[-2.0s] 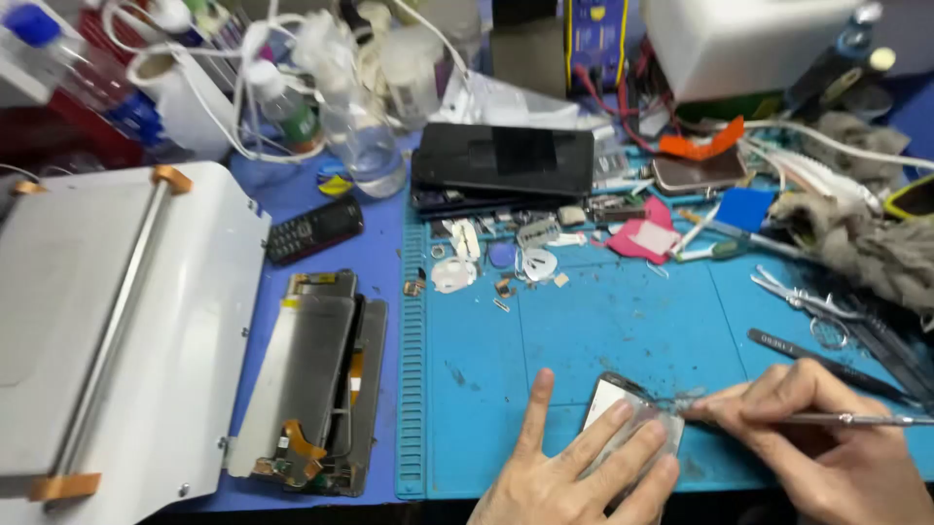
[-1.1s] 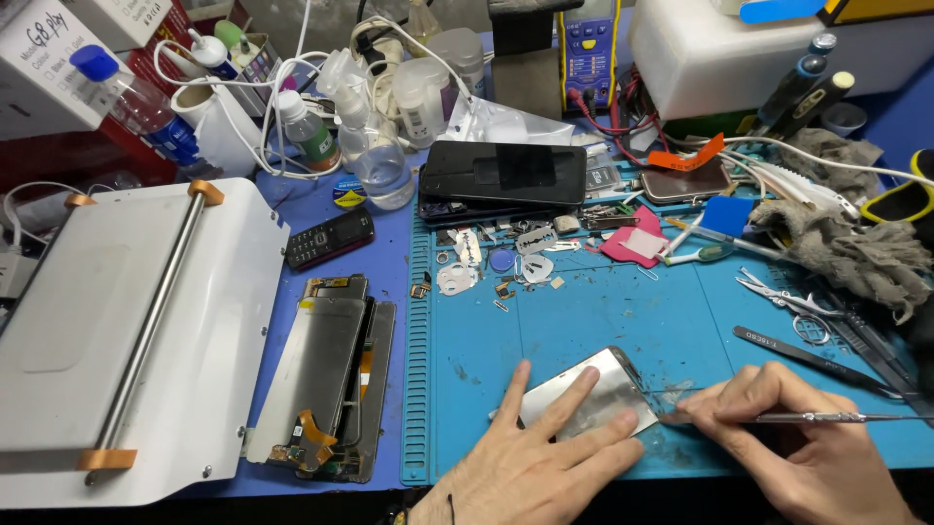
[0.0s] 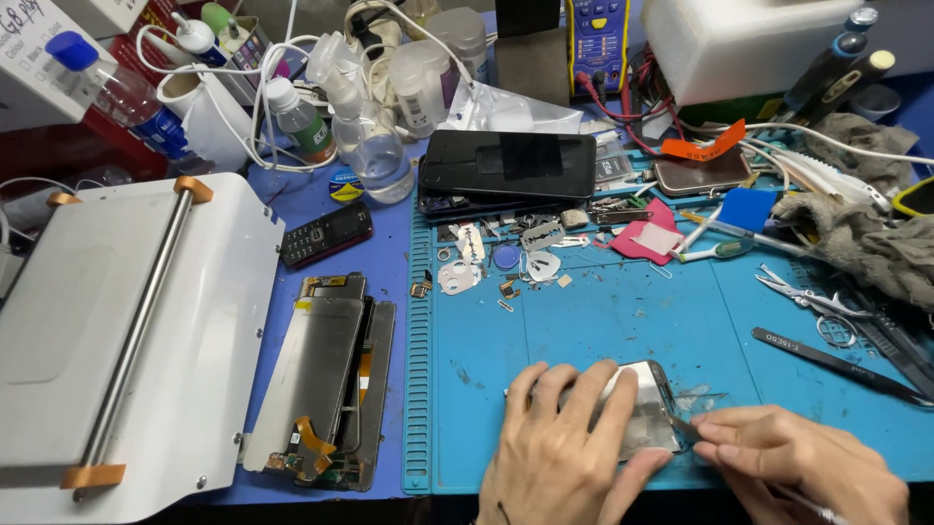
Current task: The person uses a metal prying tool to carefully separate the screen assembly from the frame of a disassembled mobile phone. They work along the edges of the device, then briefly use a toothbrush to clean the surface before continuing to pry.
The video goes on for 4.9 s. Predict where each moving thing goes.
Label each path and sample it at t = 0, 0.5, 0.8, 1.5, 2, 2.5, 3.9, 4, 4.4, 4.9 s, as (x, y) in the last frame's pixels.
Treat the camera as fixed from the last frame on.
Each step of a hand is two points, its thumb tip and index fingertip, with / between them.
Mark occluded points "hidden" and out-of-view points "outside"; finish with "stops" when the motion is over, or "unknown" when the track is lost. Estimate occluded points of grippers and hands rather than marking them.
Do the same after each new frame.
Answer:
phone screen assembly with silver backing: (595, 414) (602, 430) (609, 424) (612, 431) (616, 436) (612, 434) (605, 430) (607, 432) (603, 433) (604, 442)
metal prying tool: (781, 487) (765, 511) (831, 463) (844, 443) (841, 464) (840, 486) outside outside outside outside
left hand: (671, 447)/(629, 376) (678, 467)/(637, 381) (681, 461)/(640, 374) (685, 466)/(641, 382) (686, 472)/(645, 385) (684, 465)/(645, 385) (678, 456)/(630, 381) (680, 457)/(631, 382) (675, 459)/(626, 384) (678, 472)/(629, 393)
right hand: (717, 456)/(702, 449) (739, 523)/(697, 476) (746, 429)/(788, 432) (760, 418)/(792, 425) (763, 425)/(784, 438) (766, 441)/(771, 450) outside/(722, 499) outside/(733, 512) outside/(720, 502) outside/(715, 509)

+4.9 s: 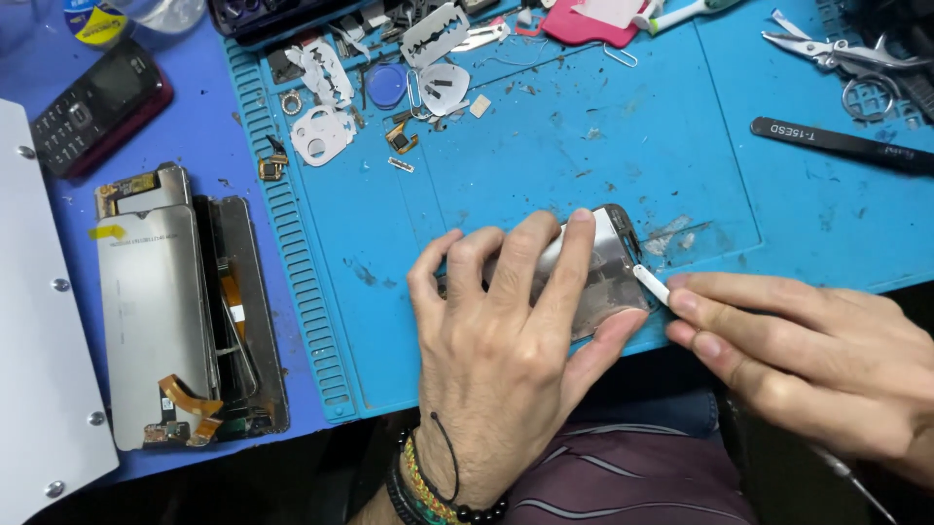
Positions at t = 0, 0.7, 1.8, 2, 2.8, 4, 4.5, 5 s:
phone screen assembly with silver backing: (552, 290) (549, 288) (533, 290) (532, 290) (534, 293) (534, 296) (538, 313) (529, 319)
metal prying tool: (773, 400) (779, 429) (755, 388) (748, 373) (757, 380) (739, 406) (705, 353) (698, 339)
left hand: (647, 310)/(585, 219) (637, 307)/(620, 255) (633, 308)/(612, 274) (627, 311)/(611, 278) (633, 314)/(611, 279) (637, 319)/(614, 284) (653, 323)/(627, 297) (647, 330)/(613, 309)
right hand: (738, 385)/(688, 335) (718, 391)/(705, 371) (710, 356)/(679, 319) (692, 333)/(662, 293) (677, 327)/(656, 286) (676, 352)/(658, 320) (678, 325)/(650, 297) (667, 329)/(645, 294)

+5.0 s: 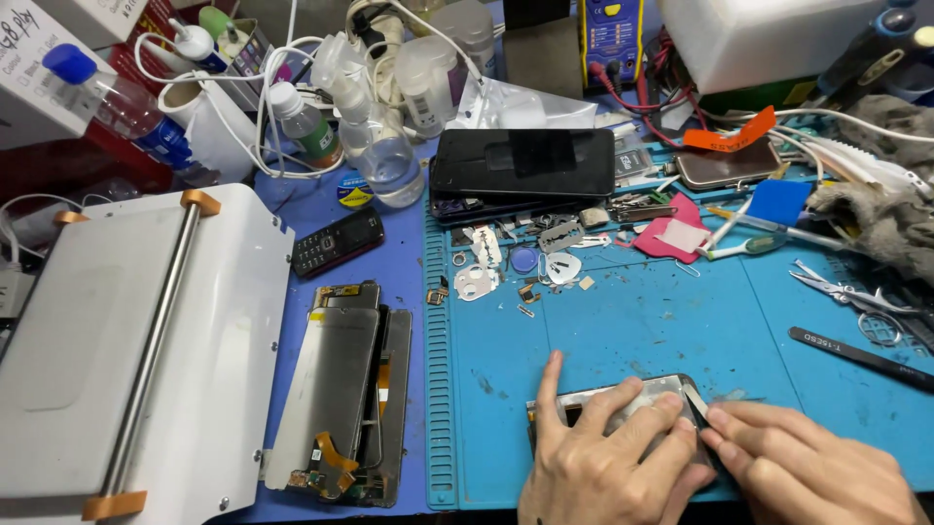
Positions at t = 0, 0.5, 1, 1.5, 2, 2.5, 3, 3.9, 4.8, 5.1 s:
phone screen assembly with silver backing: (620, 433) (619, 428) (631, 435) (643, 413) (635, 420) (633, 424) (632, 425) (626, 426) stops
metal prying tool: (762, 493) (762, 493) (771, 502) (801, 512) (842, 516) (816, 514) (820, 513) outside stops
left hand: (717, 451)/(688, 436) (714, 444)/(684, 424) (725, 455)/(702, 436) (727, 445)/(705, 414) (717, 451)/(695, 423) (717, 450)/(694, 429) (716, 452)/(691, 427) (710, 454)/(683, 432) stops
right hand: (732, 480)/(710, 444) (745, 486)/(709, 444) (753, 494)/(723, 445) (739, 451)/(742, 448) (755, 490)/(760, 461) (753, 479)/(735, 446) (745, 465)/(733, 444) (752, 495)/(729, 452) (754, 499)/(733, 456) (741, 478)/(725, 448)

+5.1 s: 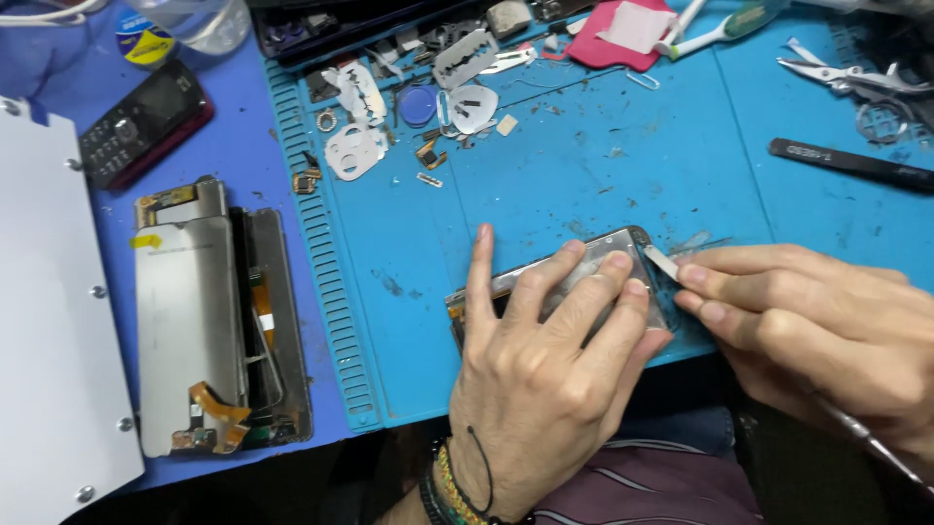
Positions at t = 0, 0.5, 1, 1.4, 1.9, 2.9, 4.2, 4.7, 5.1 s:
phone screen assembly with silver backing: (563, 305) (563, 307) (566, 303) (565, 306) (558, 297) (545, 288) stops
metal prying tool: (800, 384) (803, 397) (807, 393) (808, 400) (885, 307) (806, 339) (781, 328) (791, 344) (774, 339)
left hand: (670, 329)/(639, 297) (671, 333)/(640, 301) (670, 325)/(644, 298) (673, 329)/(641, 298) (660, 306)/(634, 280) (656, 294)/(622, 260) (653, 299)/(622, 262) (649, 303)/(616, 265) (654, 309)/(622, 271)
right hand: (705, 340)/(689, 309) (723, 366)/(696, 321) (750, 373)/(706, 320) (729, 361)/(710, 323) (779, 260)/(793, 298) (704, 279)/(702, 313) (666, 267)/(694, 285) (682, 274)/(662, 281) (660, 261)/(676, 289)

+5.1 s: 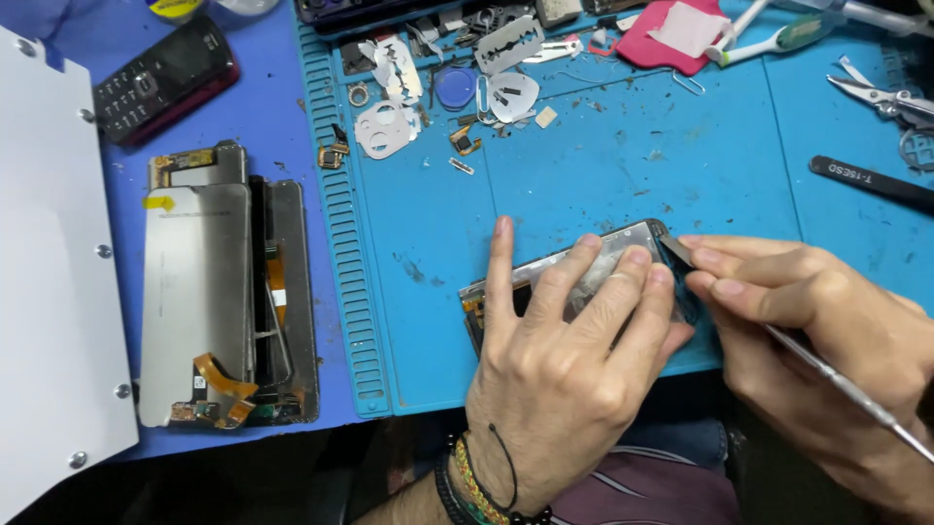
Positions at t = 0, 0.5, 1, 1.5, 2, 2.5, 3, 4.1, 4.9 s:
metal prying tool: (813, 360) (812, 369) (807, 365) (817, 369) (811, 352) (816, 370) (813, 367) (796, 372) (811, 388)
right hand: (696, 273)/(713, 303) (689, 275)/(704, 301) (690, 273)/(699, 298) (712, 280)/(705, 297) (691, 257)/(702, 280) (705, 291)/(717, 316) (704, 297)/(710, 317) (683, 280)/(693, 298) (699, 281)/(719, 318)

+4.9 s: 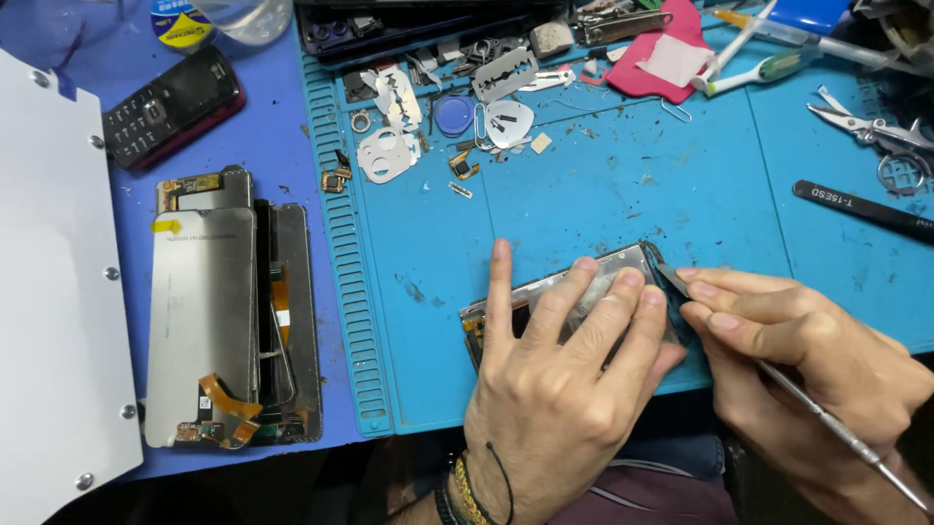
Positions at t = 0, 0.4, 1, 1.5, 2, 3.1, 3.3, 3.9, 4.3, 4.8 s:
phone screen assembly with silver backing: (574, 319) (577, 323) (579, 323) (576, 323) (575, 323) (578, 325) (577, 327) (578, 328) (582, 336) (575, 339)
metal prying tool: (798, 395) (786, 402) (782, 392) (781, 401) (776, 398) (772, 394) (776, 397) (778, 403) (848, 380) (813, 422)
left hand: (685, 343)/(660, 301) (684, 347)/(661, 301) (685, 345)/(660, 303) (683, 343)/(660, 301) (682, 343)/(658, 300) (685, 349)/(660, 306) (684, 351)/(660, 308) (684, 349)/(660, 310) (691, 366)/(671, 319) (683, 372)/(668, 334)
right hand: (690, 296)/(710, 331) (684, 308)/(692, 327) (680, 283)/(687, 312) (685, 305)/(696, 332) (680, 306)/(692, 333) (680, 290)/(689, 319) (680, 298)/(690, 321) (680, 305)/(694, 330) (720, 287)/(768, 332) (697, 321)/(698, 340)

